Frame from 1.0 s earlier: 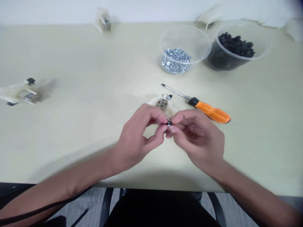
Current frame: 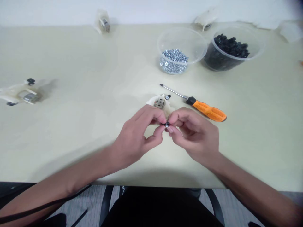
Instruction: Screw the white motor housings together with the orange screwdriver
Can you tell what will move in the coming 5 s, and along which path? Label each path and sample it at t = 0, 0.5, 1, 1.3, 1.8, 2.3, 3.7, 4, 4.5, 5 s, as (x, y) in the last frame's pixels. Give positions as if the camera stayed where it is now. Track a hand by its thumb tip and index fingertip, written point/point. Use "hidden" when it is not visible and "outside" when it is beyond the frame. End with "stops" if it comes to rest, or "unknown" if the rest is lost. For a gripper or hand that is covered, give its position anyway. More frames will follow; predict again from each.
left hand: (160, 127)/(166, 125) (162, 130)/(166, 126) (163, 130)/(166, 127) (163, 130)/(166, 127) (163, 129)/(165, 127) (161, 130)/(167, 129) (160, 129)/(165, 130) (162, 130)/(167, 127) (160, 127)/(163, 124) (160, 132)/(163, 131)

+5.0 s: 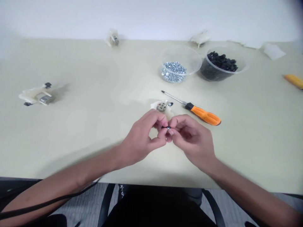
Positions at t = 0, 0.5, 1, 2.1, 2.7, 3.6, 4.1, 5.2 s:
small black clip with screw: (168, 127) (166, 124) (156, 109) (148, 113) (148, 111) (148, 111) (168, 140) (160, 181)
left hand: (163, 131)/(165, 130) (165, 131)/(169, 124) (154, 114)/(159, 109) (147, 114)/(149, 112) (148, 115)/(149, 112) (152, 116)/(148, 109) (167, 146)/(169, 142) (157, 186)/(156, 179)
right hand: (169, 132)/(171, 130) (168, 126)/(170, 126) (172, 118)/(168, 113) (156, 117)/(157, 99) (158, 116)/(159, 98) (157, 122)/(165, 99) (172, 143)/(169, 136) (164, 187)/(166, 180)

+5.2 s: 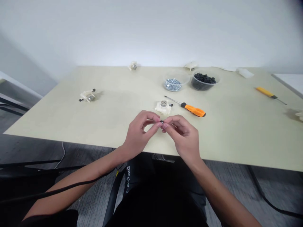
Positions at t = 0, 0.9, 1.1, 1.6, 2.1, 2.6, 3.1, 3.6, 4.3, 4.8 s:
small black clip with screw: (162, 122) (162, 126) (162, 127) (167, 129) (164, 123) (154, 100) (155, 107) (155, 107) (158, 104) (159, 103)
left hand: (160, 124)/(160, 122) (159, 128)/(159, 127) (158, 130)/(159, 127) (162, 131)/(165, 129) (162, 126)/(164, 122) (154, 103)/(156, 101) (155, 108)/(157, 107) (155, 109)/(156, 109) (158, 106)/(158, 104) (159, 104)/(158, 103)
right hand: (164, 124)/(165, 123) (163, 128)/(164, 128) (164, 130)/(165, 129) (170, 131)/(171, 130) (165, 124)/(167, 124) (163, 107)/(162, 99) (162, 103)/(159, 102) (164, 102)/(161, 102) (167, 98)/(164, 100) (168, 96)/(165, 101)

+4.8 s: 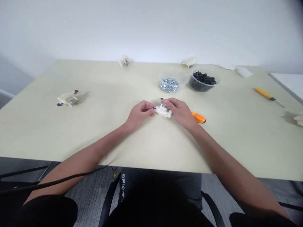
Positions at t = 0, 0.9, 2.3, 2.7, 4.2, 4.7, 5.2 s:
white motor housing: (164, 110) (164, 112) (159, 114) stops
small black clip with screw: (154, 108) (155, 109) (160, 126) (165, 142) (160, 146) (164, 151) (170, 164)
left hand: (155, 110)/(154, 108) (155, 110)/(153, 110) (160, 132)/(160, 127) (166, 147)/(163, 140) (162, 150)/(157, 145) (165, 154)/(160, 149) (169, 166)/(167, 162)
right hand: (165, 101)/(162, 105) (164, 103)/(164, 110) (166, 132)/(165, 129) (169, 146)/(169, 144) unknown

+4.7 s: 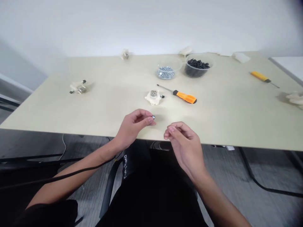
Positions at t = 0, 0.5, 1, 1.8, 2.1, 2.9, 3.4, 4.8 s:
small black clip with screw: (153, 117) (158, 126) (156, 126) (154, 127) (155, 129) (156, 127) (159, 128) (159, 119)
left hand: (154, 118)/(151, 117) (156, 127)/(155, 125) (154, 127)/(154, 126) (152, 130)/(153, 127) (152, 132)/(152, 129) (154, 129)/(155, 127) (155, 131)/(158, 129) (157, 124)/(158, 120)
right hand: (170, 127)/(169, 127) (160, 128)/(161, 127) (158, 129)/(160, 128) (158, 129)/(156, 127) (156, 131)/(156, 129) (159, 129)/(158, 127) (162, 131)/(162, 130) (160, 122)/(162, 120)

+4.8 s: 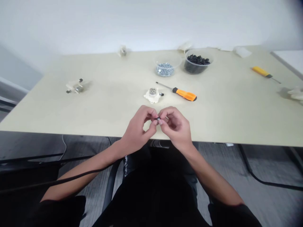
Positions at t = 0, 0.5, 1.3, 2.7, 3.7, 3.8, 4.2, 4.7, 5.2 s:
orange-handled screwdriver: (178, 91) (178, 91) (178, 91) (178, 91) (178, 91) (178, 91) (173, 88) (184, 79) (171, 62)
small black clip with screw: (158, 119) (155, 114) (143, 92) stops
left hand: (156, 123)/(157, 119) (156, 119)/(152, 114) (143, 94)/(142, 94) (145, 97)/(145, 95) stops
right hand: (159, 121)/(162, 119) (158, 117)/(158, 116) (156, 96)/(155, 84) (154, 91)/(153, 90) (154, 91)/(153, 91) (154, 92)/(153, 90) (161, 87)/(161, 83) (191, 79)/(194, 74) (186, 46)/(184, 52)

